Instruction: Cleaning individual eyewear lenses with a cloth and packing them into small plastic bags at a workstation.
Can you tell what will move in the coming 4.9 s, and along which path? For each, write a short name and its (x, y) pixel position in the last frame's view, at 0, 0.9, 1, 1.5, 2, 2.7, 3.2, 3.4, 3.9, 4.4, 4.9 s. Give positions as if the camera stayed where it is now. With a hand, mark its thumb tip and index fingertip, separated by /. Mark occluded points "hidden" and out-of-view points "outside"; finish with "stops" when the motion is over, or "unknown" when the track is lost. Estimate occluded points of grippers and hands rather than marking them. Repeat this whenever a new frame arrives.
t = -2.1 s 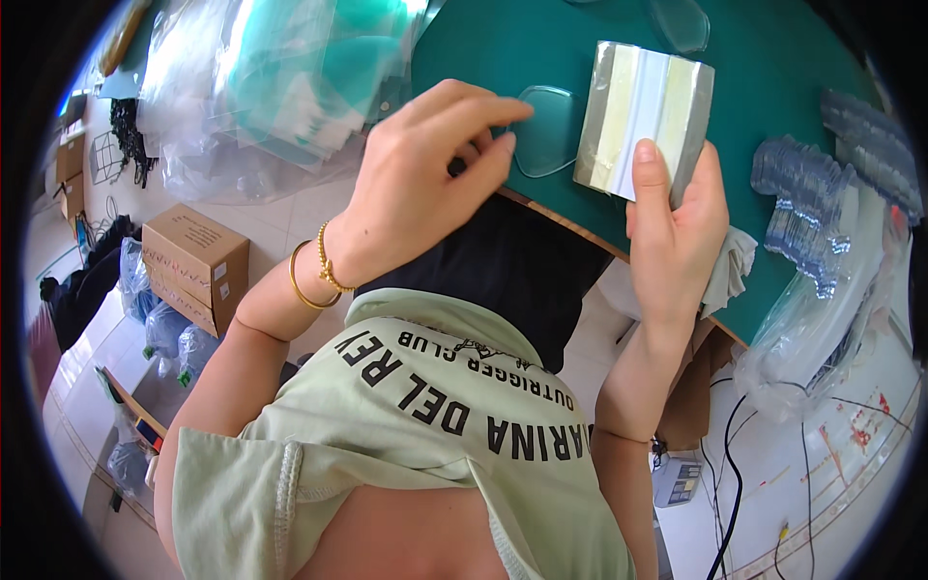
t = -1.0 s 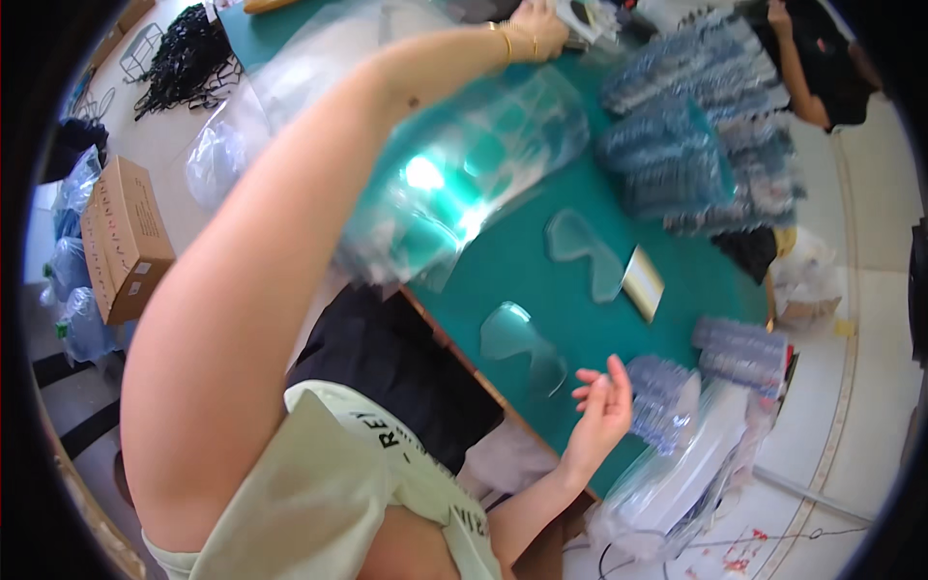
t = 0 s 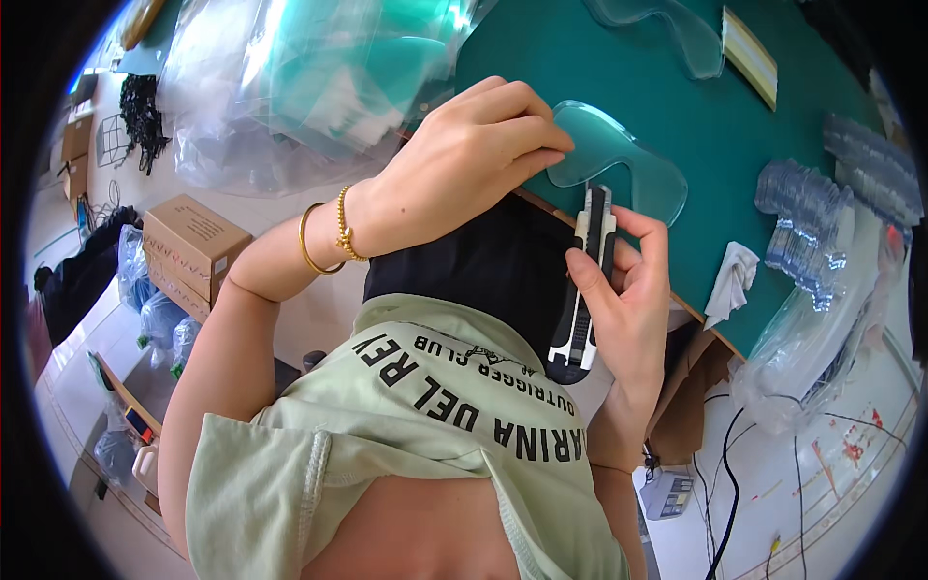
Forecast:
thin clear tape strip: hidden (576, 167) (577, 166) (581, 162) (585, 158) (587, 165) (588, 170) (584, 154) (597, 152) (586, 152) (575, 152)
left hand: (544, 154)/(560, 144) (541, 168)/(563, 147) (541, 174)/(565, 148) (540, 165)/(561, 149) (549, 172)/(560, 144) (576, 183)/(575, 165) (560, 165)/(559, 147) (558, 159)/(561, 144) (584, 159)/(572, 150) (528, 105)/(509, 111) (538, 163)/(550, 149)
right hand: (572, 252)/(607, 210) (558, 239)/(585, 207) (557, 239)/(584, 206) (562, 250)/(587, 219) (573, 244)/(600, 204) unknown

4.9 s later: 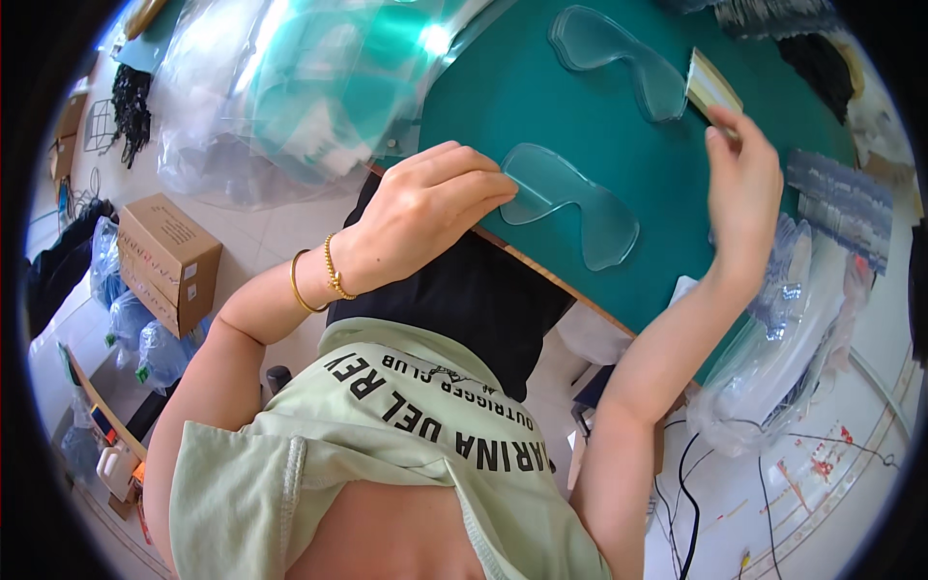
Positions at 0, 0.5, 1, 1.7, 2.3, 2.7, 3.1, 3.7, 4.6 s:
tape-wrapped scraper card: (712, 90) (717, 102) (749, 107) (568, 150) (574, 153) (695, 142) (744, 135) (736, 128) (736, 128)
clear goggle lens: (574, 196) (574, 196) (574, 196) (574, 196) (574, 196) (574, 196) (603, 230) (635, 72) (664, 81)
clear goggle lens: hidden hidden hidden hidden hidden hidden hidden (794, 269) (585, 203)
left hand: (496, 199)/(507, 187) (499, 200)/(504, 188) (499, 197)/(510, 188) (489, 202)/(505, 190) (458, 216)/(462, 205) (490, 198)/(478, 175) (557, 204)/(571, 182) (607, 51)/(611, 25) (559, 101)/(583, 47)
right hand: (711, 136)/(717, 113) (714, 130)/(739, 90) (744, 95)/(754, 105) (565, 147)/(614, 165) (568, 152)/(611, 172) (720, 141)/(692, 149) (754, 155)/(734, 131) (794, 290)/(806, 265) (653, 231)/(675, 197)

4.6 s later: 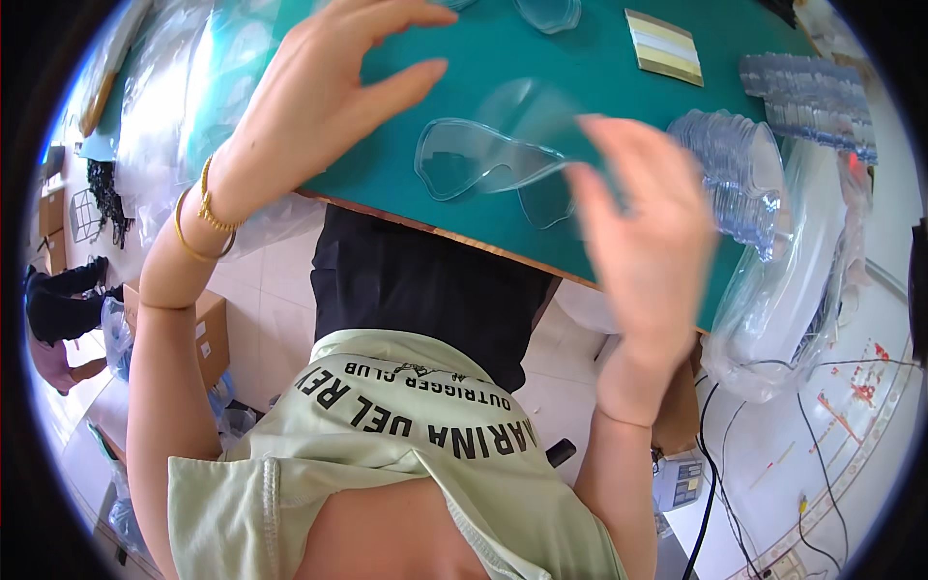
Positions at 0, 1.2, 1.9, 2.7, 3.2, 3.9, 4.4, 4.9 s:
clear goggle lens: (500, 164) (458, 143) (468, 142) (495, 149) stops
white cleaning cloth: hidden (483, 127) (523, 141) (642, 262) (653, 241) stops
goggle-shaped protective film: hidden hidden hidden hidden hidden outside hidden (152, 69)
clear plastic backing sheet: (239, 80) (239, 80) (239, 80) (239, 80) (239, 80) (211, 85) (161, 101) hidden
left hand: (428, 71)/(439, 12) (421, 187)/(433, 110) (419, 184)/(426, 111) (431, 201)/(441, 106) (167, 81)/(164, 50) outside (154, 33)/(152, 8) (96, 94)/(105, 78)
right hand: (587, 174)/(597, 129) (497, 127)/(494, 115) (523, 141)/(527, 135) (675, 226)/(682, 218) (260, 116)/(253, 59) unknown

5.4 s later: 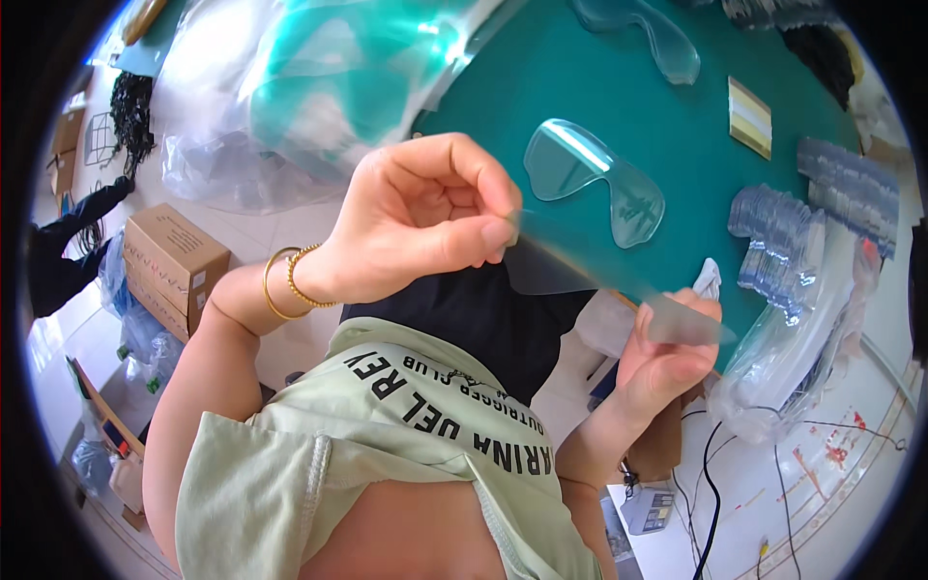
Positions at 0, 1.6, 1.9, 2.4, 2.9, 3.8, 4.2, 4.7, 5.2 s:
tape-wrapped scraper card: (750, 117) (750, 117) (750, 117) (750, 117) (744, 99) (676, 197) (717, 235) (708, 214) (696, 233)
goggle-shaped protective film: (609, 283) (591, 186) (591, 183) (599, 182) (598, 178) (582, 167) (600, 177) (598, 178) (610, 176)
left hand: (499, 236)/(499, 210) (529, 150)/(529, 110) (530, 149)/(529, 110) (529, 154)/(530, 113) (535, 154)/(541, 117) (535, 149)/(542, 115) (532, 146)/(539, 113) (533, 144)/(537, 114) (553, 153)/(567, 106)
right hand: (704, 363)/(674, 307) (655, 239)/(643, 250) (655, 237)/(645, 249) (744, 180)/(744, 188) (745, 97)/(764, 132) (651, 195)/(686, 192) (712, 234)/(731, 228) (695, 211)/(721, 200) (687, 223)/(704, 224)

